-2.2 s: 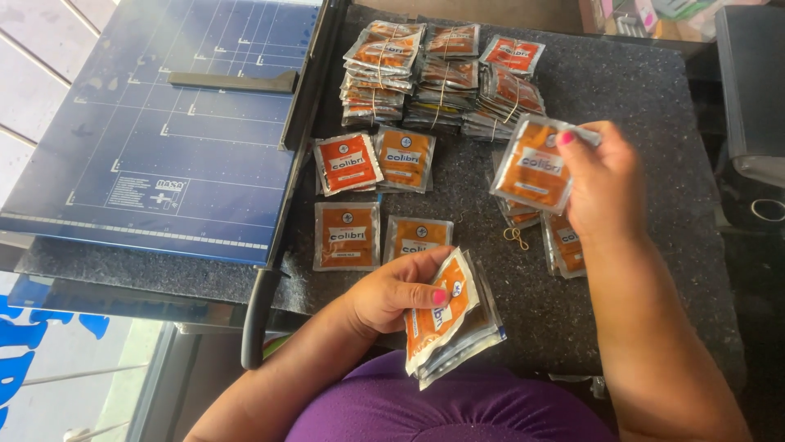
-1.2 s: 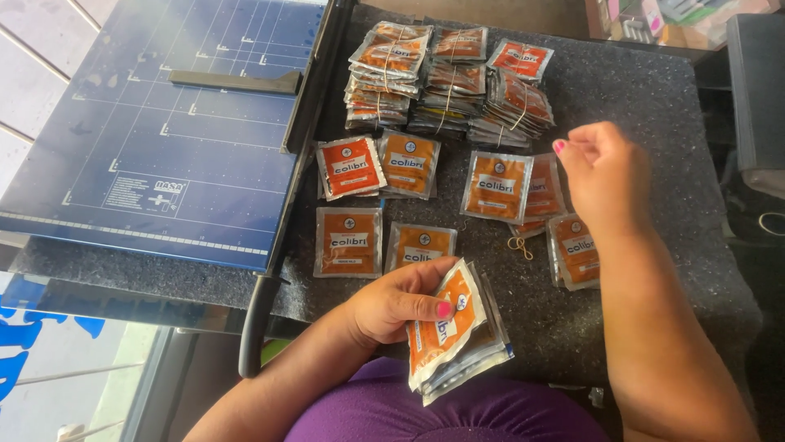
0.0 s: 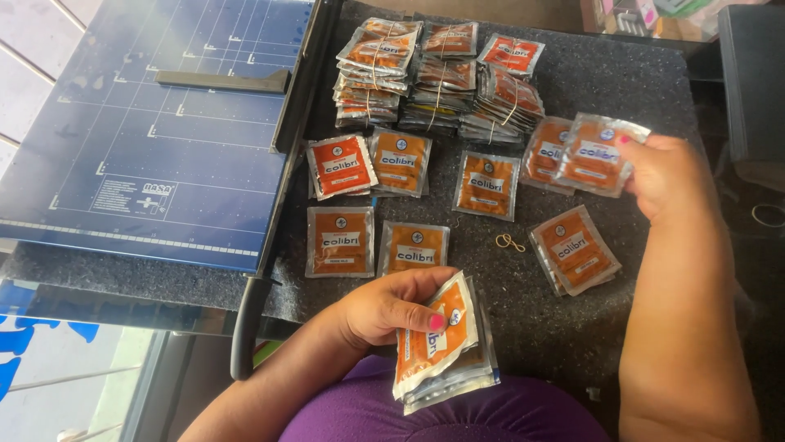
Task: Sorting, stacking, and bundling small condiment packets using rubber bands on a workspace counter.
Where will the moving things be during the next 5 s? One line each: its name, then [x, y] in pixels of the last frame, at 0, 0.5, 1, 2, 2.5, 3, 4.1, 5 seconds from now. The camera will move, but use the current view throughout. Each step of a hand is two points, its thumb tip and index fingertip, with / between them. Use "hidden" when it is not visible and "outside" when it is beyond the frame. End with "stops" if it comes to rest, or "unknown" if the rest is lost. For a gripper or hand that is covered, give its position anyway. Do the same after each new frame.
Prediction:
thick stack of orange packets: [444, 341] [447, 342] [452, 281] [420, 263] [418, 269] [419, 271] [456, 321] [460, 335]
small pile of orange packets: [595, 155] [601, 140] [558, 161] [592, 166] [586, 174] stops
small stack of orange colibri packets: [574, 250] [574, 250] [574, 250] [574, 250] [573, 248] [578, 265] [576, 266] [655, 169]
left hand: [441, 326]/[474, 303] [443, 325]/[474, 303] [436, 257]/[450, 242] [410, 238]/[434, 228] [406, 242]/[429, 235] [408, 245]/[431, 236] [447, 300]/[469, 280] [453, 316]/[478, 294]
right hand: [621, 139]/[619, 140] [614, 134]/[617, 116] [558, 166]/[575, 163] [603, 161]/[601, 156] [567, 242]/[605, 233] [569, 259]/[588, 251] [618, 190]/[650, 173] [659, 163]/[673, 149]

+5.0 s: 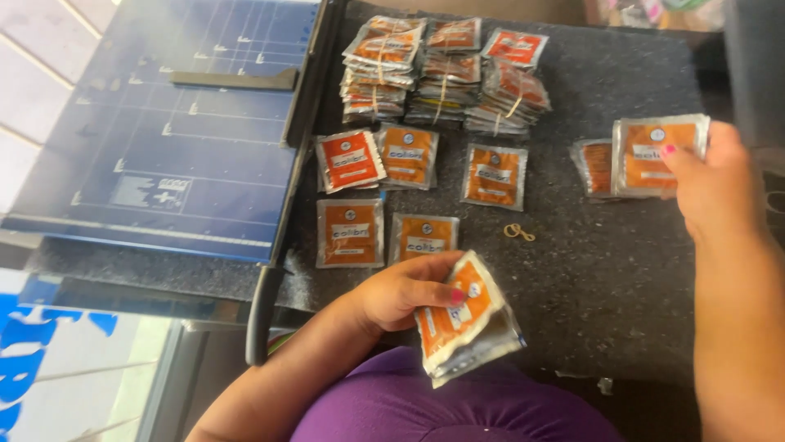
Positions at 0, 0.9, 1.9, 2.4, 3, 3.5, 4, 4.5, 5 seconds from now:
thick stack of orange packets: [467, 318] [363, 237] [478, 292] [478, 292] [475, 295] stops
small stack of orange colibri packets: [659, 155] [628, 164] stops
light orange colibri packet: [423, 239] [427, 251] [583, 186] [539, 176] [512, 181] [470, 189] stops
orange colibri packet: [350, 232] [350, 232] [350, 232] [350, 232] [350, 232] [350, 232] [350, 229] [473, 187] [498, 187]
left hand: [460, 299]/[484, 279] [359, 218]/[384, 201] [468, 285]/[458, 269] [470, 288]/[456, 270] [474, 295]/[467, 268] [473, 283]/[465, 252] [475, 294]/[468, 259] stops
right hand: [663, 151]/[677, 137] [443, 235]/[441, 228] [610, 167]/[607, 166] [559, 156]/[558, 156] [484, 191]/[484, 175] [433, 179]/[428, 156] [377, 212]/[382, 195] [507, 159]/[508, 153] [428, 168]/[430, 162]

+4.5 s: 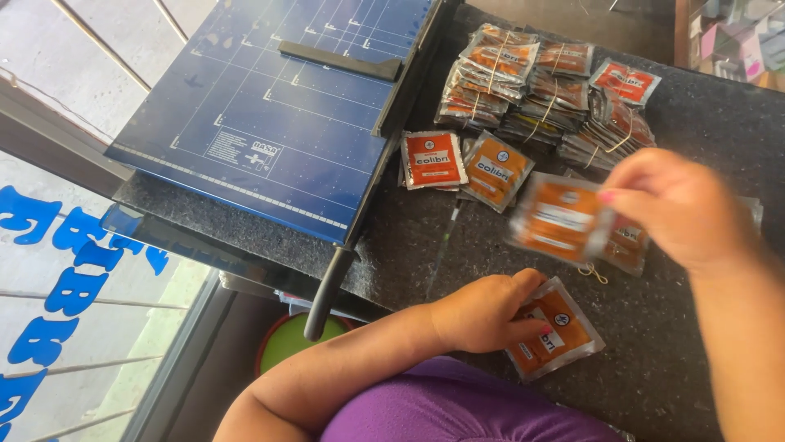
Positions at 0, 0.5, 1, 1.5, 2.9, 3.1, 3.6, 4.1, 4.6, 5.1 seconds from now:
thick stack of orange packets: [552, 329] [550, 329] [548, 308] [545, 297] [564, 307] stops
orange colibri packet: [562, 219] [592, 223] [622, 227] stops
small stack of red colibri packets: [432, 160] [432, 160] [424, 157] [480, 130] [626, 179] [628, 180] [632, 176] [635, 160] [574, 196] [570, 200]
small pile of light orange packets: [495, 169] [495, 169] [495, 169] [495, 169] [495, 169] [495, 169] [518, 167] [570, 185] [557, 176] hidden
left hand: [543, 330]/[536, 295] [539, 324]/[533, 289] [538, 300]/[525, 270] [534, 282]/[526, 262] [541, 292]/[523, 268] [555, 293]/[528, 262] [523, 202]/[471, 148] [535, 176]/[565, 180] [555, 228]/[586, 202] [568, 216]/[575, 206]
right hand: [606, 197]/[609, 191] [520, 189]/[523, 184] [436, 186]/[437, 174] [511, 130]/[500, 127] [663, 191]/[645, 183] [666, 191]/[646, 176] [669, 189]/[650, 177] [655, 197]/[649, 196] [594, 220]/[614, 172] [607, 220]/[629, 193]

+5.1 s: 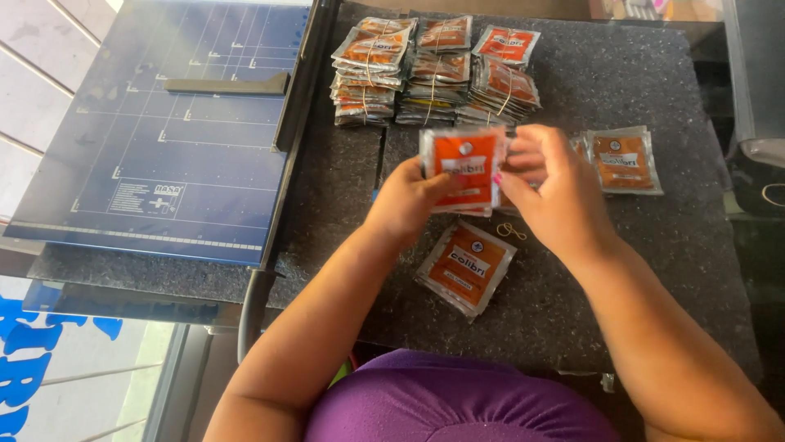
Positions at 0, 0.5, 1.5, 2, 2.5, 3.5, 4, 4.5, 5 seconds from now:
small stack of red colibri packets: [462, 168] [458, 173] [473, 189] [445, 163] [486, 201] [460, 183] [393, 154] [366, 169] [356, 171]
tan rubber band: [512, 231] [508, 221] [519, 146] [527, 152] [512, 160] [461, 173] [399, 183] [379, 178] [360, 173]
tan rubber band: [774, 194] [774, 194] [774, 194] [774, 194] [774, 194] [774, 194] [774, 194] [742, 183] [712, 174]
left hand: [465, 184]/[471, 172] [460, 184]/[465, 163] [468, 205]/[477, 182] [445, 174]/[455, 154] [492, 215]/[493, 201] [475, 173]/[473, 167] [386, 140]/[367, 136] [356, 158]/[324, 133] [471, 172]/[472, 161]
right hand: [504, 178]/[515, 148] [520, 219]/[521, 220] [533, 139]/[527, 146] [513, 177]/[530, 132] [480, 194]/[519, 111] [455, 187]/[470, 130] [762, 138]/[755, 127] [759, 191]/[764, 197] [715, 165]/[705, 148]

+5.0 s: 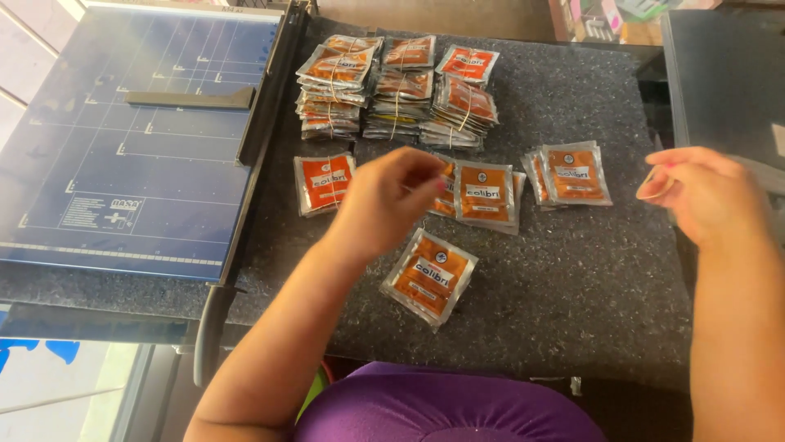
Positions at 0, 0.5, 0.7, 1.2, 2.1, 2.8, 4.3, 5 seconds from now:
small stack of orange colibri packets: [573, 173] [565, 176] [562, 178] [484, 208] [414, 166] [415, 211] [368, 166] [356, 166]
small stack of red colibri packets: [326, 183] [326, 183] [326, 183] [326, 183] [326, 183] [326, 183] [329, 167] [319, 165]
tan rubber band: [656, 184] hidden hidden hidden [427, 210] [440, 182] [391, 162] [395, 163]
left hand: [437, 183]/[438, 173] [482, 222]/[484, 208] [485, 228]/[487, 216] [487, 190]/[490, 174] [416, 154]/[444, 165] [471, 203]/[437, 171] [327, 192]/[338, 176] [445, 291]/[412, 253]
right hand: [666, 176]/[656, 160] [559, 184]/[592, 177] [563, 185]/[565, 171] [493, 211]/[498, 179] [424, 251]/[469, 192] [454, 183]/[468, 123] [405, 172]/[430, 151] [502, 198]/[510, 161]

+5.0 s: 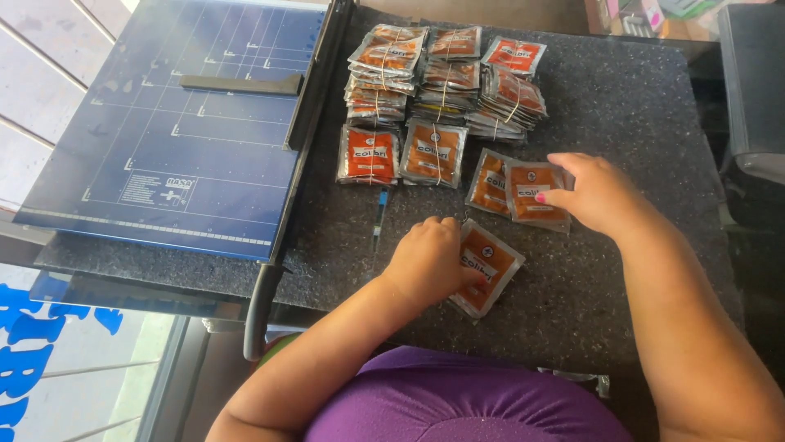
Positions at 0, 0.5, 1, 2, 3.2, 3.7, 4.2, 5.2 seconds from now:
thick stack of orange packets: [481, 269] [481, 270] [483, 268] [455, 226] [410, 179] [408, 181] [451, 243] [452, 232]
orange colibri packet: [537, 193] [546, 169] [494, 181] [548, 167] [533, 180] stops
left hand: [482, 285]/[449, 245] [481, 281]/[453, 238] [479, 281]/[457, 232] [450, 226]/[436, 206] [400, 173]/[397, 161] [402, 176]/[396, 160] [440, 233]/[436, 224] [442, 228]/[435, 220]
right hand: [544, 193]/[553, 156] [572, 155]/[574, 131] [495, 181]/[529, 144] [548, 169]/[556, 150] [450, 182]/[450, 185] [495, 124]/[494, 124] [535, 77]/[540, 70] [436, 60]/[434, 31]

